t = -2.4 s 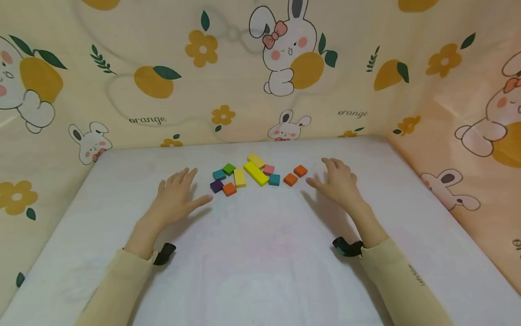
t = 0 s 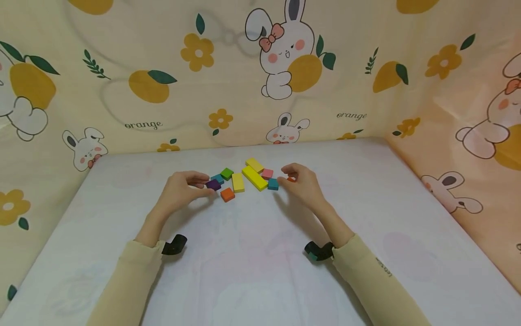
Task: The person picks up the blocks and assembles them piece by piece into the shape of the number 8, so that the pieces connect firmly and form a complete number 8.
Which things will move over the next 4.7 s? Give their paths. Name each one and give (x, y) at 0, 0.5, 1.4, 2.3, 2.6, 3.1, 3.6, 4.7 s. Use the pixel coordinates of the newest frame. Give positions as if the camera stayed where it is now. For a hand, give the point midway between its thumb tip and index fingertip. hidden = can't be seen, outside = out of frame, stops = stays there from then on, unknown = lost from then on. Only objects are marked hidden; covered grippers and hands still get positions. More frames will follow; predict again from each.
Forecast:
purple square block: (213, 185) (230, 201) (231, 210) stops
left hand: (217, 186) (233, 202) (234, 209) stops
right hand: (285, 175) (286, 175) (273, 182) (264, 183) (264, 183) (266, 182) (263, 182) (266, 186)

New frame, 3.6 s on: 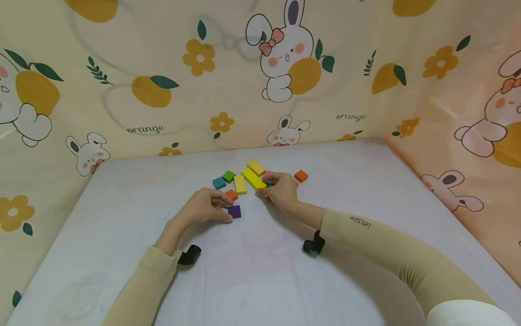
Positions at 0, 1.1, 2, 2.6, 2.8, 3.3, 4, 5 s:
long bright yellow block: (254, 180) (256, 184) (260, 199) (259, 214) stops
left hand: (238, 211) (238, 211) (239, 211) (238, 211) (239, 210) (239, 210) (240, 210) (228, 202)
right hand: (264, 184) (268, 187) (275, 195) (275, 211) stops

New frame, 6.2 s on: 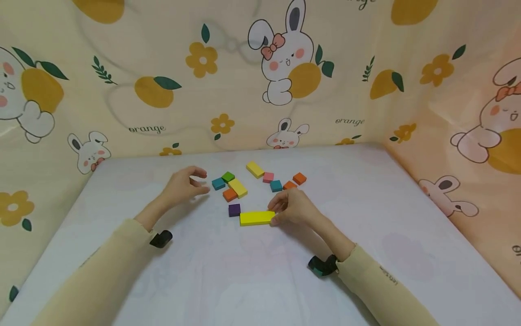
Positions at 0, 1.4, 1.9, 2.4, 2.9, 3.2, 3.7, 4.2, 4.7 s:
teal square block: (218, 184) (218, 182) (219, 183) (218, 183) (218, 183) (216, 183) (220, 187) (229, 211) (234, 226)
left hand: (213, 182) (221, 181) (221, 182) (221, 181) (221, 181) (218, 180) (221, 186) (231, 211) (236, 225)

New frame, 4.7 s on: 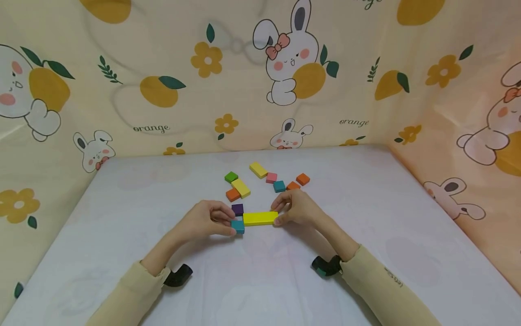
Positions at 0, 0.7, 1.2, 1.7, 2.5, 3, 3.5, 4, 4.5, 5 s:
right hand: (277, 215) (277, 215) (277, 215) (277, 215) (276, 216) (276, 217) (284, 201) (308, 176) stops

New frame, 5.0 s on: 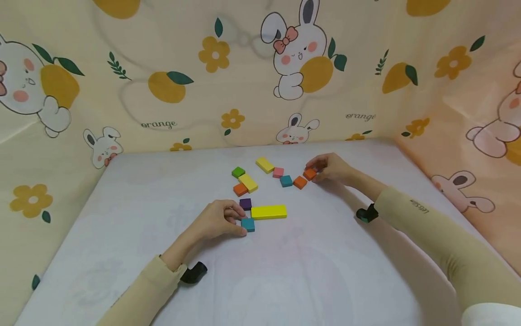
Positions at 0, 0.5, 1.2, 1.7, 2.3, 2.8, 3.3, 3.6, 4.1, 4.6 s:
orange square block: (310, 173) (310, 174) (312, 174) (316, 172) (294, 195) (294, 200) (292, 201) stops
right hand: (314, 173) (315, 174) (319, 174) (322, 172) (299, 196) stops

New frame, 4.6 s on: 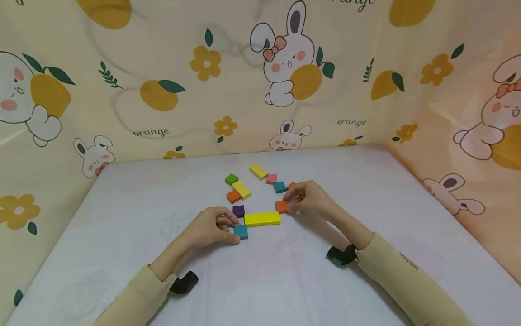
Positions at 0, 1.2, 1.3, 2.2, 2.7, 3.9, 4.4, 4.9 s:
right hand: (291, 205) (295, 198) (297, 196) (307, 181) (303, 179) (300, 184) stops

